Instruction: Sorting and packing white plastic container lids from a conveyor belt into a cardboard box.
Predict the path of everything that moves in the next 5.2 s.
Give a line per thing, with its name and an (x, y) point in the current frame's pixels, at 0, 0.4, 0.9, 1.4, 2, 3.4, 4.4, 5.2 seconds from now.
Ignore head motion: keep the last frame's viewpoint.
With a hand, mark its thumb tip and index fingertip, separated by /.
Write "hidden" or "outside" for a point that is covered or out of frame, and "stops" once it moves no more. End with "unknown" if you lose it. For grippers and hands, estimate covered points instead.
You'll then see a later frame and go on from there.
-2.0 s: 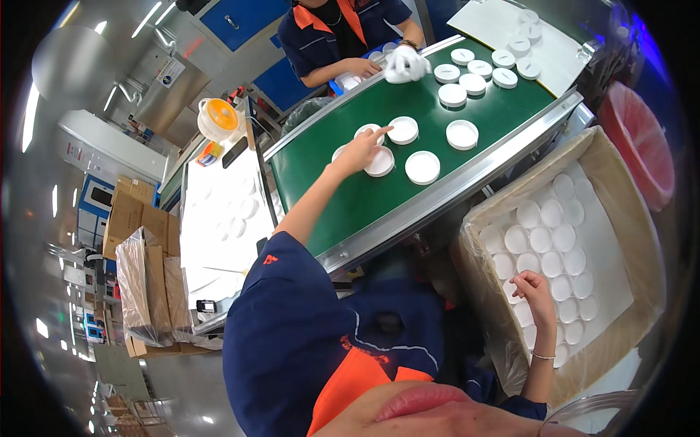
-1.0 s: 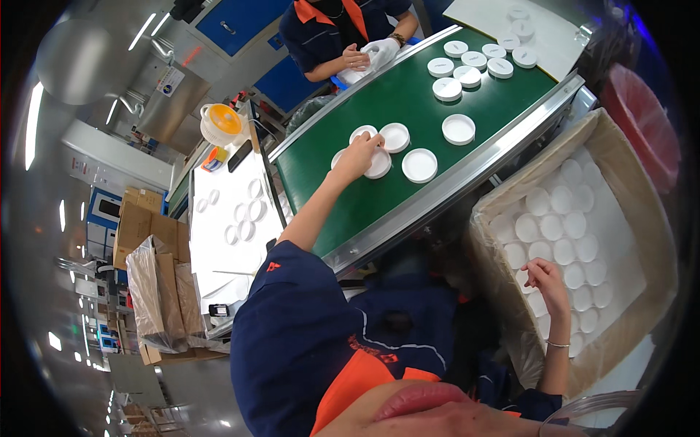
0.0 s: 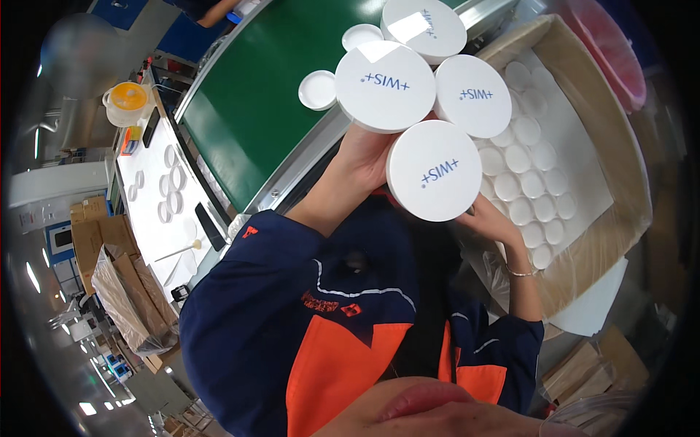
bunch of four white plastic lids: (427, 98) (454, 108) (465, 112) (486, 128) (583, 148) (574, 202) hidden hidden
left hand: (383, 92)/(418, 85) (425, 94)/(457, 91) (435, 98)/(468, 95) (460, 116)/(484, 118) (580, 148)/(592, 151) (574, 208)/(578, 215) outside (303, 107)/(310, 87)
right hand: (450, 214)/(452, 172) (459, 209)/(455, 184) (462, 210)/(456, 186) (459, 208)/(453, 186) (433, 203)/(430, 174) (431, 201)/(428, 179) (456, 205)/(456, 170) (459, 208)/(459, 173)

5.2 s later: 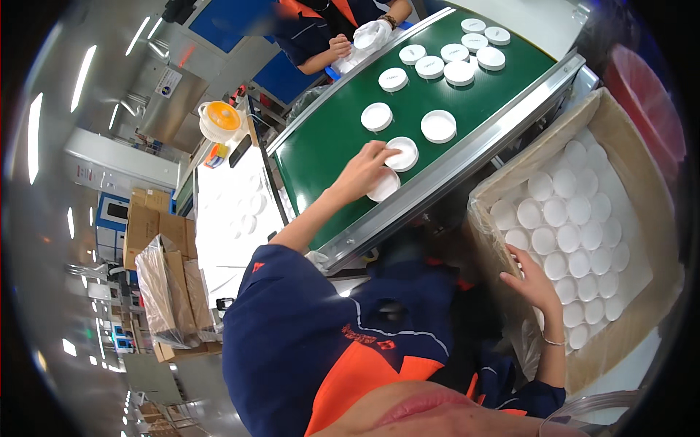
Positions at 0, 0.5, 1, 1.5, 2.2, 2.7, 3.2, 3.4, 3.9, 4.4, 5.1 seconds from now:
bunch of four white plastic lids: (392, 167) (365, 156) (366, 132) (400, 142) (389, 151) (384, 154) (377, 144) (345, 139) (388, 139) (439, 156) (459, 180)
left hand: (384, 169)/(392, 152) (365, 160)/(363, 148) (360, 138)/(362, 120) (388, 150)/(412, 130) (391, 155)/(400, 142) (386, 159)/(396, 151) (368, 151)/(376, 143) (352, 140)/(347, 124) (366, 149)/(386, 135) (410, 161)/(433, 149) (415, 192)/(445, 179)
right hand: (504, 277)/(509, 246) (504, 275)/(510, 246) (502, 277)/(509, 249) (504, 278)/(511, 252) (504, 278)/(511, 250) (505, 279)/(511, 252) (505, 278)/(512, 251) (505, 279)/(512, 249) (503, 279)/(509, 244) (509, 233)/(503, 238) (522, 244)/(499, 217)

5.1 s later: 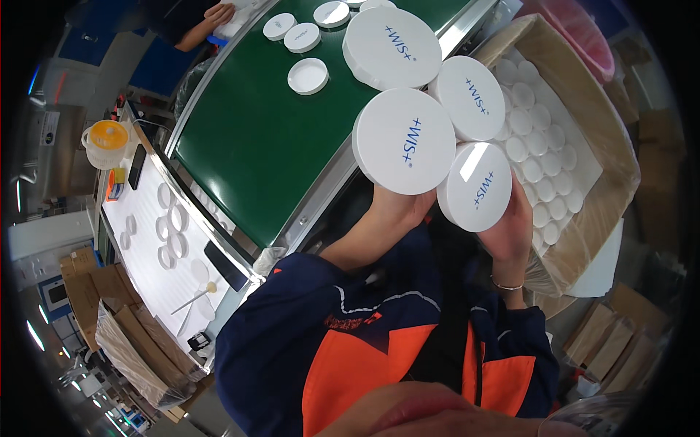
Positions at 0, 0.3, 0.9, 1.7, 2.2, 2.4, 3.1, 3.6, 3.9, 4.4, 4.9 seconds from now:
bunch of four white plastic lids: (435, 118) (457, 128) (487, 133) (488, 133) (489, 130) (493, 134) (491, 184) (589, 167) (588, 168) (572, 157) hidden
left hand: (390, 143)/(421, 119) (421, 151)/(444, 129) (488, 139)/(483, 128) (489, 138)/(485, 127) (483, 133)/(485, 124) (488, 135)/(488, 127) (486, 178)/(476, 172) (495, 149)/(495, 143) (496, 150)/(496, 145) (495, 149)/(495, 144) (496, 144)/(500, 140)
right hand: (515, 173)/(484, 149) (526, 156)/(492, 134) (559, 113)/(559, 112) (556, 109)/(562, 104) (517, 91)/(526, 81) (521, 92)/(527, 82) (489, 184)/(489, 179) (591, 170)/(590, 165) (589, 175)/(588, 166) (571, 142)/(576, 143) (506, 92)/(516, 78)

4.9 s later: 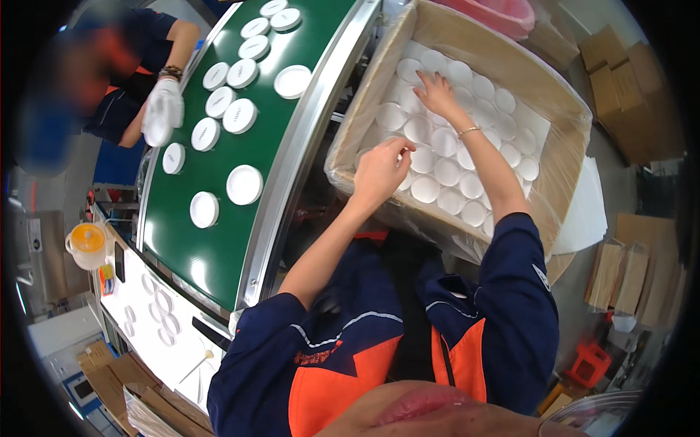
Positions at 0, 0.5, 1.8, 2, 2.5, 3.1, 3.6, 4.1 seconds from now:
pair of white plastic lids: (224, 197) (227, 203) (265, 188) (284, 191) (351, 275) (285, 184) (285, 207) (287, 213)
left hand: (408, 155)/(411, 149) (256, 201)/(235, 186) (241, 201)/(260, 173) (260, 203)/(284, 173) (347, 268)/(344, 254) (255, 206)/(270, 156) (254, 236)/(263, 178) (261, 236)/(261, 181)
right hand: (420, 91)/(427, 72) (433, 76)/(443, 61) (355, 208)/(326, 189) (389, 195)/(346, 194) (412, 178)/(372, 229) (404, 145)/(347, 141) (410, 161)/(363, 146) (420, 167)/(368, 148)

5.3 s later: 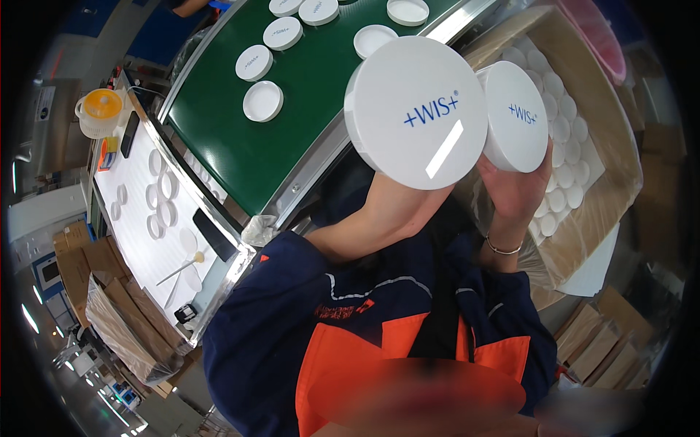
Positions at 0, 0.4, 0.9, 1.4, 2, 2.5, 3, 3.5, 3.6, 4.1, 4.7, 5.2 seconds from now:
pair of white plastic lids: (448, 115) (486, 118) (499, 154) (495, 159) (602, 166) (590, 158) hidden hidden hidden hidden hidden hidden
left hand: (430, 128)/(446, 86) (484, 119)/(476, 91) (491, 145)/(497, 130) (493, 152)/(489, 139) (486, 139)/(491, 138) (478, 130)/(482, 132) (479, 128)/(481, 128) stops
right hand: (554, 138)/(519, 99) (536, 130)/(504, 80) (510, 139)/(512, 101) (494, 161)/(496, 161) (602, 164)/(605, 164) (586, 155)/(593, 161) (591, 224)/(611, 226) (509, 338)/(519, 343) (511, 340)/(523, 343) (510, 341)/(523, 341) (518, 332)/(533, 331) (522, 333)/(532, 331)

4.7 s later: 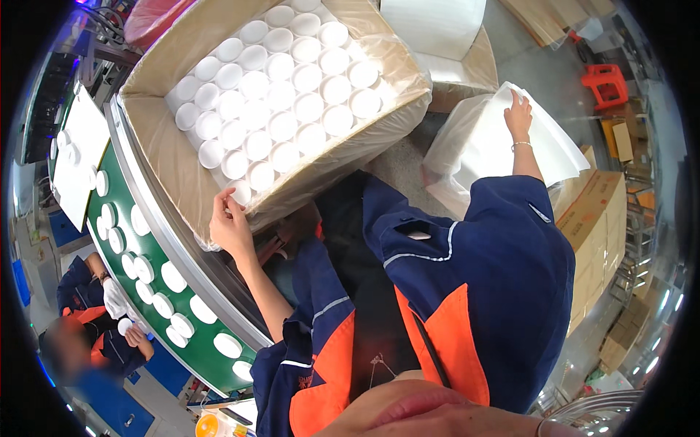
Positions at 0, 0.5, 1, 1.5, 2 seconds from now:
white foam sheet: (516, 144) (514, 146) (516, 147) (515, 148) (494, 135)

